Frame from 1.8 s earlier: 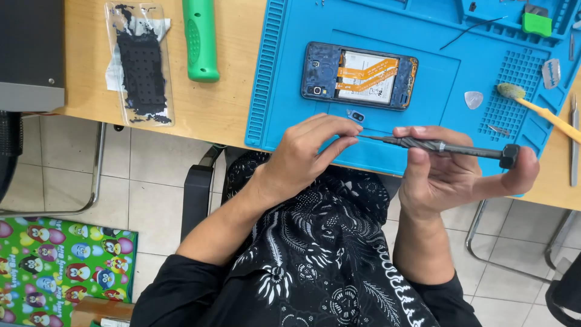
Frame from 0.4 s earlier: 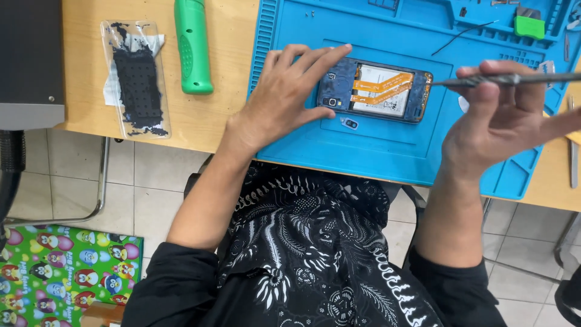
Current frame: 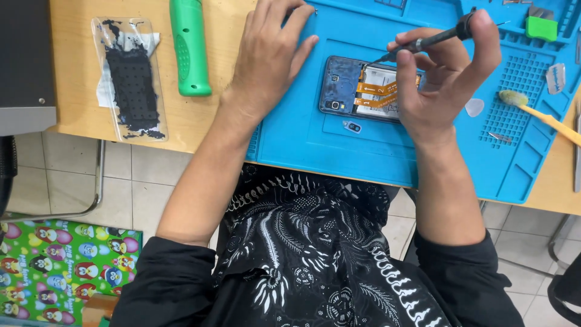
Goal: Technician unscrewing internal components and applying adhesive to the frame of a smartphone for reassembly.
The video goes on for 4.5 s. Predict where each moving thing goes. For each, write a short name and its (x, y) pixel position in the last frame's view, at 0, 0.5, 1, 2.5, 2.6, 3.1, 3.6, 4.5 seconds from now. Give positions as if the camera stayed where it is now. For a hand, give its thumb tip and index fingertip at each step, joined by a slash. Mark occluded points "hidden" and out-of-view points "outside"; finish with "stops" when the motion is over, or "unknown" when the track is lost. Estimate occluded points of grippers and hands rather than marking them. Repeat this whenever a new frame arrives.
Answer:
grey precision screwdriver with black cap: (423, 43) (410, 39) (397, 34) (399, 20) (398, 20) (392, 34) (434, 38) (428, 186)
left hand: (315, 37)/(310, 10) (313, 33)/(310, 9) (300, 22)/(306, 11) outside outside outside/(303, 1) (318, 45)/(315, 49) (366, 182)/(363, 177)
right hand: (405, 49)/(479, 20) (391, 47)/(456, 17) (384, 43)/(429, 9) (393, 35)/outside (395, 32)/outside (375, 46)/(418, 8) (416, 42)/(526, 14) (410, 184)/(487, 195)

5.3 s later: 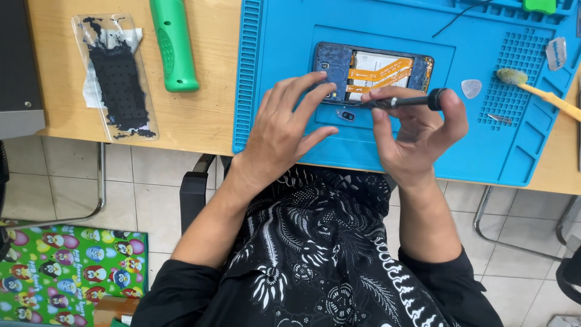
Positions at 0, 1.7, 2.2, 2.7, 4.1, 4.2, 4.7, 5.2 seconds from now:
grey precision screwdriver with black cap: (396, 102) (367, 78) (376, 76) (367, 79) (524, 106) (527, 114) (484, 106) (434, 102)
right hand: (379, 109)/(445, 97) (361, 88)/(400, 65) (366, 90)/(412, 68) (359, 92)/(394, 70) (557, 109)/outside (555, 115)/outside (480, 108)/(570, 104) (447, 110)/(511, 99)

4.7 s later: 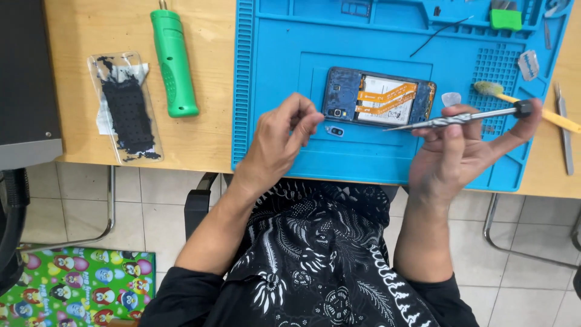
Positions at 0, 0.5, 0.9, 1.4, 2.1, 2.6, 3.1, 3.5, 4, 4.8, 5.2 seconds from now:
grey precision screwdriver with black cap: (458, 119) (410, 117) (413, 108) (414, 102) (442, 67) (363, 42) (345, 48) (345, 53) (352, 37) (352, 36) (339, 36)
left hand: (319, 117)/(314, 125) (342, 125)/(341, 134) (362, 118)/(356, 125) (369, 104)/(363, 113) (344, 110)/(332, 61) (340, 121)/(334, 61) (339, 127)/(329, 61) (335, 130)/(333, 65) (285, 46)/(277, 32) (275, 21)/(278, 11) (284, 21)/(277, 28)
right hand: (453, 121)/(535, 113) (421, 124)/(479, 112) (416, 117)/(473, 100) (419, 111)/(472, 98) (426, 68)/(525, 59) (352, 52)/(390, 12) (340, 63)/(365, 23) (337, 65)/(360, 39) (343, 50)/(373, 12) (337, 51)/(373, 6) (338, 49)/(356, 8)

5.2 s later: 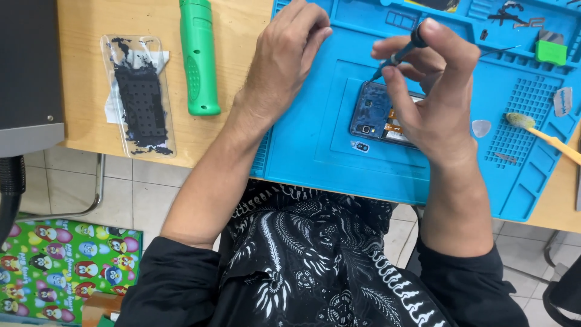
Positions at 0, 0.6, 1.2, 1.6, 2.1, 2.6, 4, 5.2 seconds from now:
grey precision screwdriver with black cap: (397, 57) (404, 64) (450, 157) (445, 159) (435, 159) (398, 138) (392, 133) (383, 135)
small camera lens cover: (360, 146) (360, 146) (360, 146) (360, 146) (360, 146) (360, 146) (360, 146) (337, 158)
left hand: (330, 26)/(321, 33) (325, 29)/(321, 34) (364, 155)/(363, 148) (363, 159)/(365, 151) (362, 157)/(363, 151) (355, 155)/(363, 128) (354, 157)/(361, 145) (336, 150)/(333, 147)
right hand: (387, 68)/(428, 34) (383, 70)/(434, 41) (434, 146)/(536, 165) (430, 149)/(527, 170) (417, 147)/(507, 158) (382, 134)/(435, 131) (374, 135)/(418, 125) (363, 125)/(405, 128)

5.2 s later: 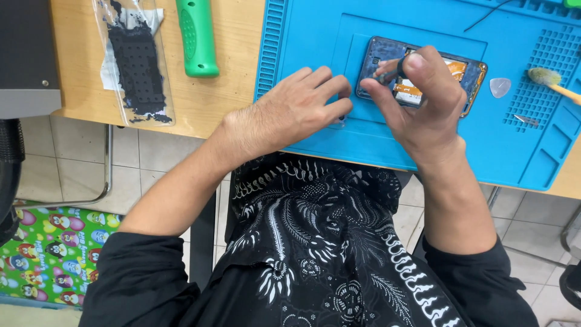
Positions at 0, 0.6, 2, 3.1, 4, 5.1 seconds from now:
grey precision screwdriver with black cap: (389, 76) (538, 78) (484, 120) stops
small camera lens cover: (340, 121) (376, 95) (380, 87) stops
left hand: (339, 110)/(335, 106) (366, 97)/(366, 89) (360, 92)/(377, 85) (360, 99)/(379, 87) (352, 105)/(378, 85) (358, 103)/(378, 90)
right hand: (366, 77)/(412, 62) (536, 63)/(559, 64) (394, 87)/(390, 83) (409, 106)/(391, 92) (404, 114)/(395, 99) (404, 112)/(395, 94)

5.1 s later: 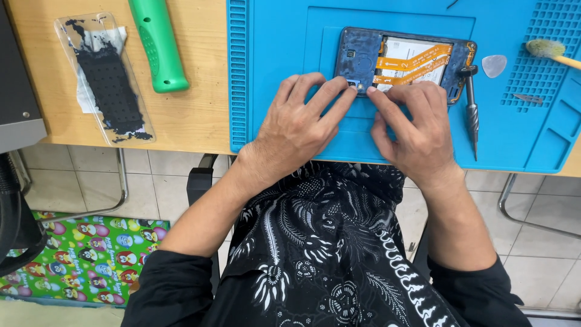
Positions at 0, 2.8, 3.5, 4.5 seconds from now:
clear phone back cover with black residue: (105, 80) (274, 65) (309, 70) (279, 70)
left hand: (333, 104)/(351, 89) (288, 94)/(244, 47) (300, 101)/(270, 58) (290, 107)/(258, 75)

